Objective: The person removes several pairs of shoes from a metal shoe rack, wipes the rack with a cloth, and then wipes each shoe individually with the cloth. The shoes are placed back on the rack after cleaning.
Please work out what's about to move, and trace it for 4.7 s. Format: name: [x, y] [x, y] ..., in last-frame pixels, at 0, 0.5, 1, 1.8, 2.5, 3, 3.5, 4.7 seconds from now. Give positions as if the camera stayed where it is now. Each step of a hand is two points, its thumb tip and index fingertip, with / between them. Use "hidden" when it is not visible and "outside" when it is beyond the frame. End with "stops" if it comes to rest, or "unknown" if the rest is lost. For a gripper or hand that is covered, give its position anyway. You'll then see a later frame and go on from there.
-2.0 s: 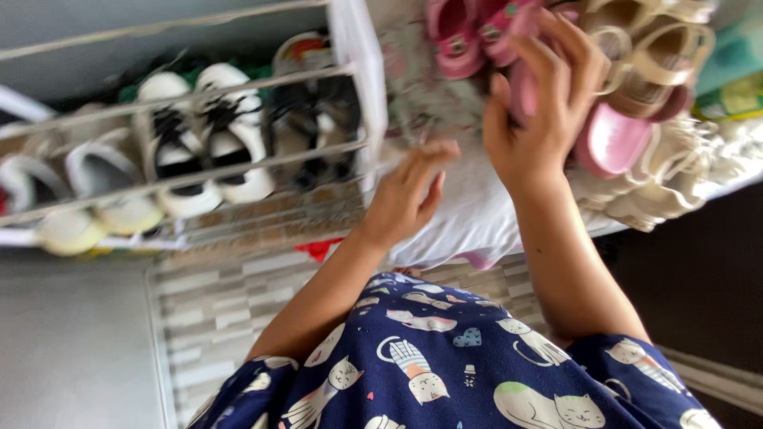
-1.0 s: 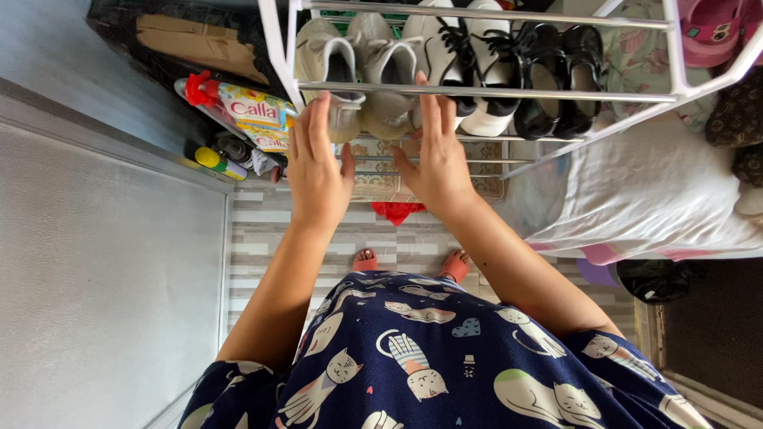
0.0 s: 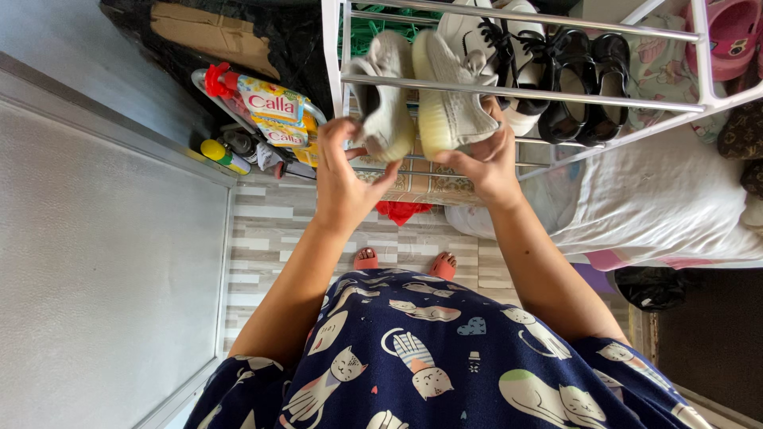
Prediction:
beige knit sneaker: [384, 98] [401, 117] [555, 147] [762, 89] outside outside outside hidden
beige knit sneaker: [453, 95] [487, 117] [613, 173] outside outside outside outside hidden
left hand: [399, 162]/[355, 121] [394, 201]/[354, 163] [463, 238]/[466, 190] [635, 172]/[659, 143] [666, 166]/[683, 141] outside outside [585, 124]/[627, 95]
right hand: [438, 155]/[459, 101] [511, 135]/[526, 152] [616, 184]/[617, 203] [658, 166]/[696, 168] [701, 159]/[730, 157] outside outside [628, 124]/[659, 91]

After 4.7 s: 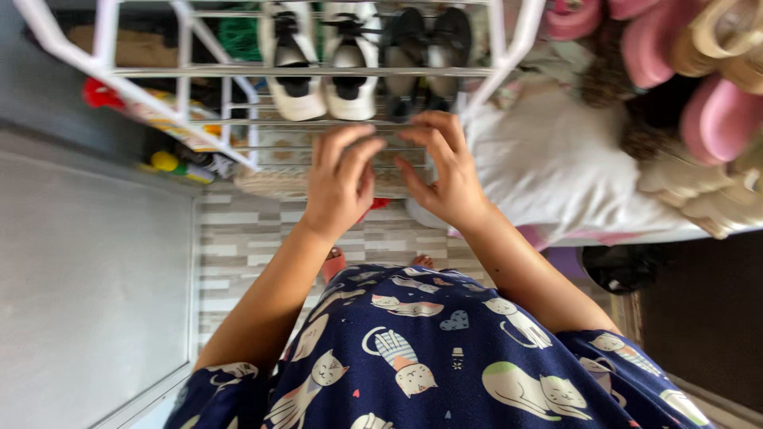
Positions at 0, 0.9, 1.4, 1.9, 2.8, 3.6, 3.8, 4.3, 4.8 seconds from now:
white sneaker with black laces: [290, 60] [268, 37] [294, 100] [429, 161] outside outside stops
white sneaker with black laces: [351, 60] [332, 42] [367, 104] [504, 180] outside outside stops
left hand: [369, 166]/[380, 140] [303, 109]/[272, 77] [296, 174]/[273, 139] [405, 230]/[390, 196] outside outside [690, 109]/[752, 68] [436, 140]/[443, 114] [404, 124]/[410, 84]
right hand: [406, 161]/[409, 132] [352, 101]/[357, 80] [387, 177]/[392, 160] [502, 255]/[517, 242] outside outside [704, 116]/outside [468, 157]/[482, 113] [445, 124]/[457, 93]

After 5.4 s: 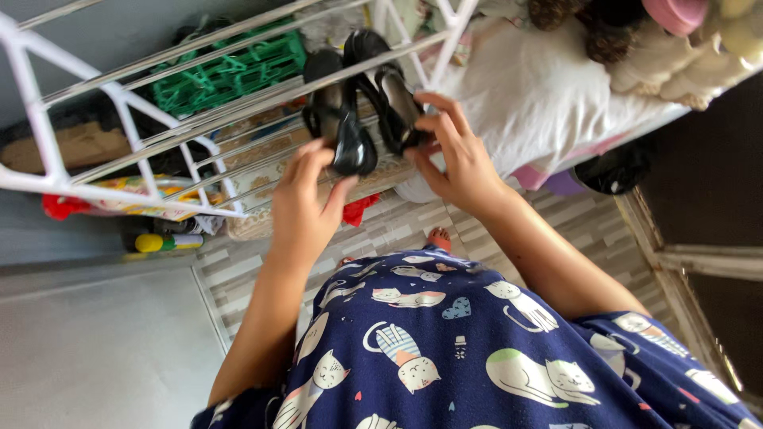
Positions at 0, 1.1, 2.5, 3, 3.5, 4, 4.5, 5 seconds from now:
glossy black strap shoe: [339, 113] outside outside outside hidden hidden hidden hidden
glossy black strap shoe: [387, 89] outside outside outside hidden hidden hidden hidden
pale green patterned cloth: outside outside outside [468, 136] [344, 311] [292, 327] [292, 292] [404, 323]
left hand: [354, 178]/[333, 156] outside outside [434, 163]/[436, 178] [264, 306]/[274, 314] [210, 358]/[227, 350] [225, 309]/[222, 315] [393, 327]/[386, 290]
right hand: [416, 152]/[422, 128] outside outside [494, 31]/outside [406, 234]/[396, 218] [336, 291]/[324, 284] [390, 258]/[384, 255] [420, 315]/[413, 309]

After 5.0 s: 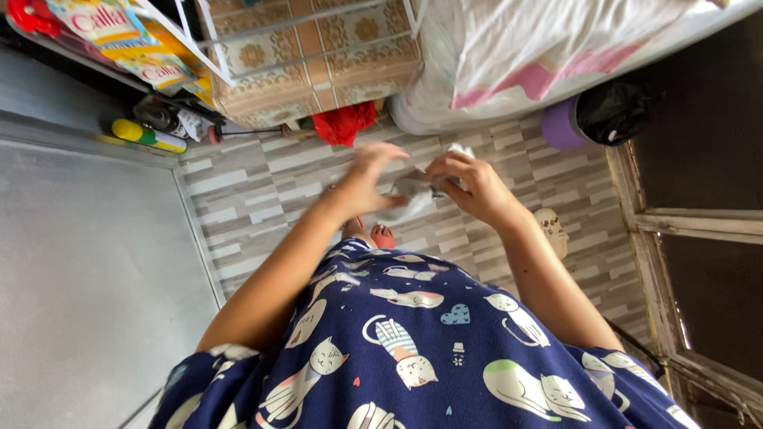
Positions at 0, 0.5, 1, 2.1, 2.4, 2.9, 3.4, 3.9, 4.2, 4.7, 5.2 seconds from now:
pale green patterned cloth: [420, 188] [395, 179] [372, 168] [334, 160] [358, 144] [329, 163] [330, 159] [337, 155] [338, 155] [332, 159] [383, 144]
pink spray bottle with red trigger: [42, 26] [42, 26] [42, 26] [42, 26] [42, 26] [42, 26] [91, 69] [59, 75] [1, 101] [96, 167] [167, 41]
left hand: [403, 200]/[405, 158] [367, 156]/[368, 142] [314, 155]/[323, 142] [326, 146]/[361, 138] [275, 140]/[343, 142] [201, 106]/[185, 102] [120, 78]/[106, 79] [81, 80]/[69, 81] [23, 93]/outside [81, 129]/[134, 118] [269, 43]/[203, 6]
right hand: [437, 186]/[432, 177] [449, 181]/[446, 166] [449, 137]/[424, 138] [313, 203]/[309, 183] [394, 133]/[402, 110] [345, 177]/[339, 151] [342, 176]/[340, 148] [348, 172]/[349, 143] [349, 174]/[352, 141] [349, 181]/[342, 143] [404, 162]/[389, 126]

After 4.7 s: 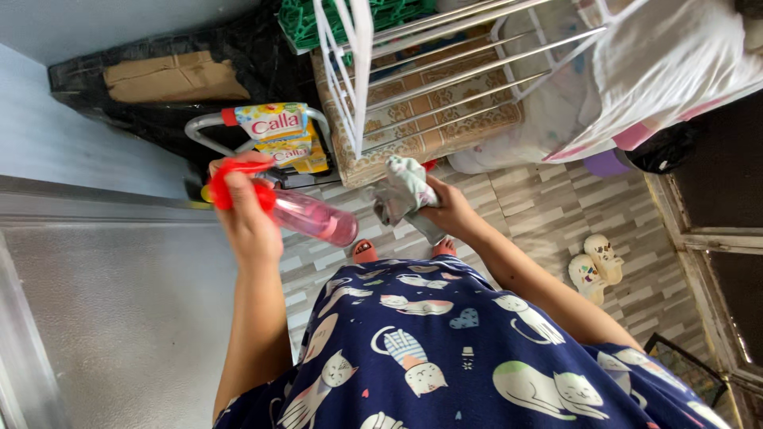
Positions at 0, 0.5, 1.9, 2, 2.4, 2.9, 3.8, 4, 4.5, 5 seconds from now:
pale green patterned cloth: [405, 193] [453, 178] [512, 141] [504, 143] [500, 149] [476, 184] [371, 207] [366, 212] [363, 209] [406, 210]
pink spray bottle with red trigger: [286, 207] [484, 118] [445, 178] [449, 187] [483, 149] [350, 261] [234, 136] [254, 143] [263, 138] [281, 120]
left hand: [227, 173]/[260, 162] [440, 100]/[409, 74] [428, 141]/[413, 146] [433, 146]/[419, 147] [479, 147]/[468, 138] [314, 223]/[307, 221] [241, 110]/[238, 108] [256, 112]/[256, 112] [284, 127]/[256, 114] [278, 140]/[191, 123]
right hand: [419, 213]/[412, 178] [473, 194]/[459, 161] [531, 155]/[523, 130] [525, 155]/[515, 132] [515, 154]/[507, 128] [496, 189]/[482, 160] [397, 220]/[379, 194] [392, 224]/[372, 201] [392, 222]/[372, 197] [433, 217]/[412, 194]

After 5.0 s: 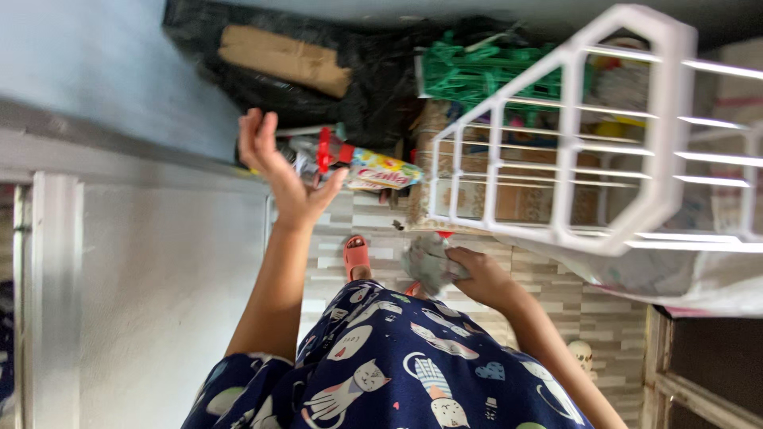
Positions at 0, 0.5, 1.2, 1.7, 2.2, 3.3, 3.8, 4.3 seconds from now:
pale green patterned cloth: [429, 262] outside [732, 164] outside outside [725, 155] outside outside
left hand: [348, 168]/[269, 118] [698, 215]/[708, 118] outside [697, 100]/[672, 79] [721, 100]/outside [732, 93]/outside [675, 86]/[736, 63] [742, 88]/outside
right hand: [452, 279]/[441, 248] [722, 262]/outside [703, 216]/outside outside [749, 206]/outside [703, 207]/[762, 174] outside outside

